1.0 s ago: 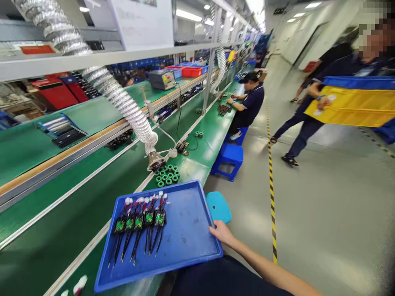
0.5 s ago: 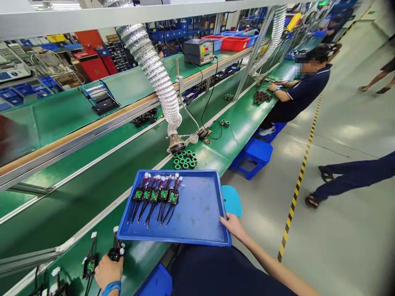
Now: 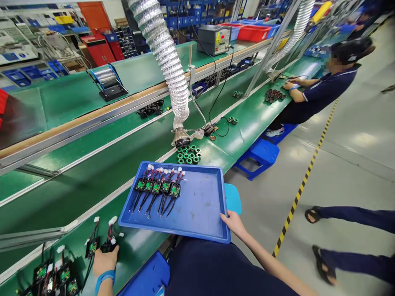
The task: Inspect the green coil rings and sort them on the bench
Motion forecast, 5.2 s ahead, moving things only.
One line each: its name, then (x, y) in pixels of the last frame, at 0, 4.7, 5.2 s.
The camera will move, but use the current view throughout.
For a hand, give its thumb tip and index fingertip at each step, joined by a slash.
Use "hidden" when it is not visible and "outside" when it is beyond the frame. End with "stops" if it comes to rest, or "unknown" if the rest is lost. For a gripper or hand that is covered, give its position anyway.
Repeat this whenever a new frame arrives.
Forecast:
black circuit module with wires: (109, 246) (184, 193) (184, 193)
black circuit module with wires: hidden outside (53, 283)
left hand: (118, 243)/(105, 253) outside (63, 279)/(45, 285)

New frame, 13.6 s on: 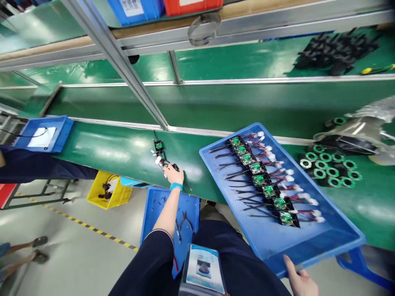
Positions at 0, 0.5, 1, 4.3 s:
blue plastic tray: (276, 201) hidden hidden (266, 190)
black circuit module with wires: (175, 169) (178, 174) (196, 167) (297, 209)
black circuit module with wires: (159, 146) (159, 146) (159, 146) (181, 161)
left hand: (179, 169)/(171, 165) (184, 176)/(172, 171) (207, 174)/(194, 158) (177, 166)/(184, 159)

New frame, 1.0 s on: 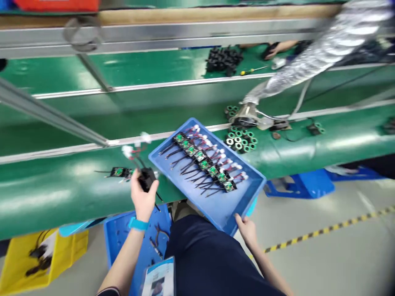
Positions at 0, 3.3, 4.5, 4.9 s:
blue plastic tray: hidden (213, 172) (199, 167) (201, 165)
black circuit module with wires: (147, 178) (233, 178) hidden hidden
black circuit module with wires: (118, 172) (135, 176) (245, 191) (242, 187)
left hand: (158, 182)/(140, 171) (131, 184)/(137, 173) (246, 198)/(243, 183) (241, 199)/(241, 187)

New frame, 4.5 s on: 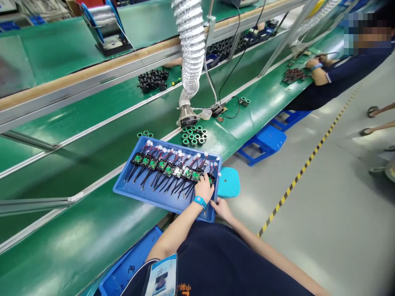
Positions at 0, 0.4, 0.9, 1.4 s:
left hand: (213, 185)/(205, 174) (210, 187)/(206, 177) (208, 188)/(210, 175) (205, 176)/(199, 166)

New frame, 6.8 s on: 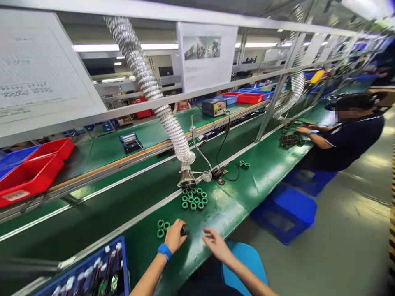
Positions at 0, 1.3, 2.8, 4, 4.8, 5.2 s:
green coil ring: (184, 230) (193, 219) (203, 237) (198, 224) (194, 230) (194, 234)
left hand: (184, 237)/(186, 226) (198, 220)/(194, 216) (199, 233)/(193, 233) (198, 235)/(191, 228) (189, 233)/(191, 239) (187, 239)/(190, 244)
right hand: (203, 237)/(202, 231) (195, 216)/(193, 212) (201, 231)/(199, 241) (199, 219)/(194, 224) (196, 236)/(197, 225) (193, 239)/(196, 228)

